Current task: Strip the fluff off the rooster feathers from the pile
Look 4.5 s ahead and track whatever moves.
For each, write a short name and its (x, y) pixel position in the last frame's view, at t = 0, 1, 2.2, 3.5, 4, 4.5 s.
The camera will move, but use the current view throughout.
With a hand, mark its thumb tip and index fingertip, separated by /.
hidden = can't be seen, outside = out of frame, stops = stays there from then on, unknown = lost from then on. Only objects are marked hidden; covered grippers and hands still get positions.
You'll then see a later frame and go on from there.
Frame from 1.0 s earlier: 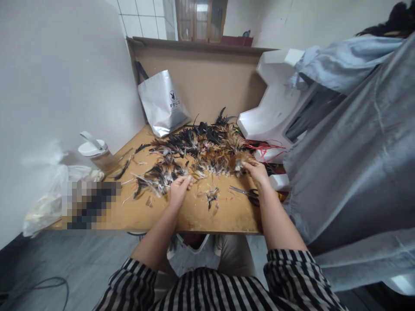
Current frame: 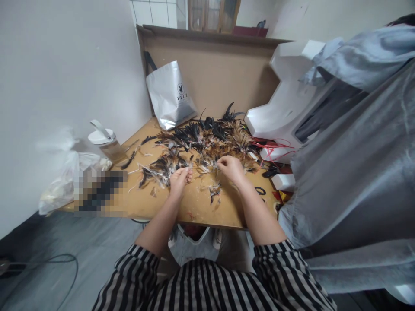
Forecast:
left hand: (189, 170)/(190, 169) (194, 172)/(196, 171) (196, 172)/(196, 174) (197, 174)/(196, 173) (198, 175)/(198, 175) (193, 172)/(192, 172)
right hand: (221, 164)/(219, 165) (206, 167)/(208, 170) (197, 173)/(199, 175) (197, 171)/(199, 172) (198, 170)/(200, 173) (205, 168)/(205, 170)

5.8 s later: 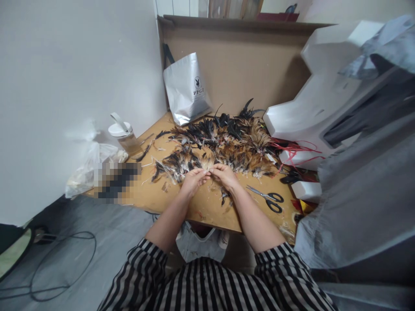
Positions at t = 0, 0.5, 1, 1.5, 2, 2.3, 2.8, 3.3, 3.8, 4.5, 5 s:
right hand: (211, 170)/(211, 171) (213, 167)/(213, 168) (207, 175)/(205, 170) (211, 175)/(211, 177) (213, 172)/(212, 174) (213, 173)/(213, 174) (218, 163)/(218, 164) (209, 170)/(211, 172) (219, 169)/(218, 170) (215, 164)/(215, 165) (205, 168)/(205, 168)

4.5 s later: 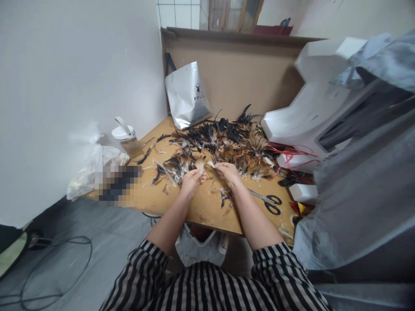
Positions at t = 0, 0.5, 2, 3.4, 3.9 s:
right hand: (215, 166)/(215, 167) (205, 170)/(205, 171) (206, 173)/(205, 173) (205, 173)/(205, 178) (204, 175)/(203, 178)

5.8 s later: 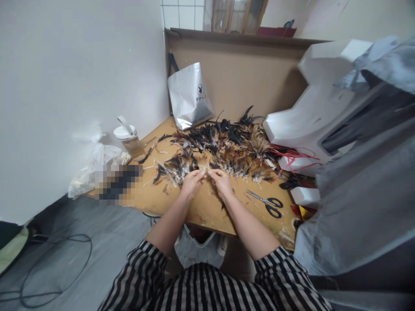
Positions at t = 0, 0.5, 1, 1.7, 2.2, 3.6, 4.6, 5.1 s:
left hand: (205, 173)/(205, 172) (205, 173)/(205, 172) (205, 173)/(205, 173) (206, 174)/(206, 174) (207, 175)/(207, 177) (210, 178)/(210, 180) (205, 173)/(205, 174) (205, 174)/(204, 175)
right hand: (209, 171)/(208, 172) (207, 173)/(205, 174) (206, 175)/(206, 177) (208, 176)/(209, 177) (208, 178)/(208, 178) (212, 173)/(212, 176) (216, 165)/(216, 167) (207, 171)/(208, 172)

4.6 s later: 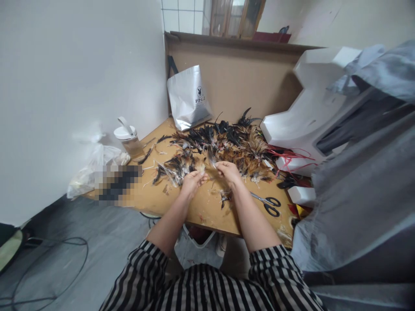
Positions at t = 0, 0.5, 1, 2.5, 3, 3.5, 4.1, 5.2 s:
small bunch of tan and grey feathers: (200, 168) (202, 167) (204, 168) (195, 162) (189, 160) (184, 161) (175, 161) (191, 161)
dark feather with white fluff: hidden hidden hidden hidden (201, 167) (197, 166) (194, 170) (209, 179)
left hand: (205, 173)/(205, 174) (205, 175)/(204, 175) (206, 175)/(206, 175) (199, 170)/(199, 172) (193, 168)/(193, 169) (189, 167)/(190, 168) (180, 166)/(182, 167) (194, 167)/(195, 169)
right hand: (215, 166)/(215, 167) (207, 172)/(207, 172) (209, 170)/(213, 176) (223, 170)/(222, 170) (209, 171)/(208, 173) (199, 164)/(202, 168) (199, 169)/(200, 168) (216, 166)/(217, 173)

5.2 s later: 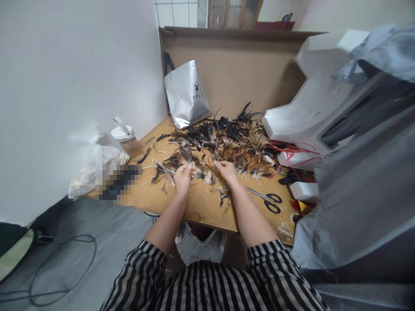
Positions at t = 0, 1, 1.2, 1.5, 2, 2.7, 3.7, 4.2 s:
small bunch of tan and grey feathers: (188, 158) (198, 161) stops
left hand: (192, 165)/(193, 167) (201, 168)/(201, 170) stops
right hand: (215, 163)/(215, 169) (224, 178)/(221, 178) (223, 185)/(222, 185) (224, 184)/(225, 186) (226, 184)/(225, 185) (207, 167)/(208, 167) (216, 166)/(215, 166) (212, 174)/(214, 176)

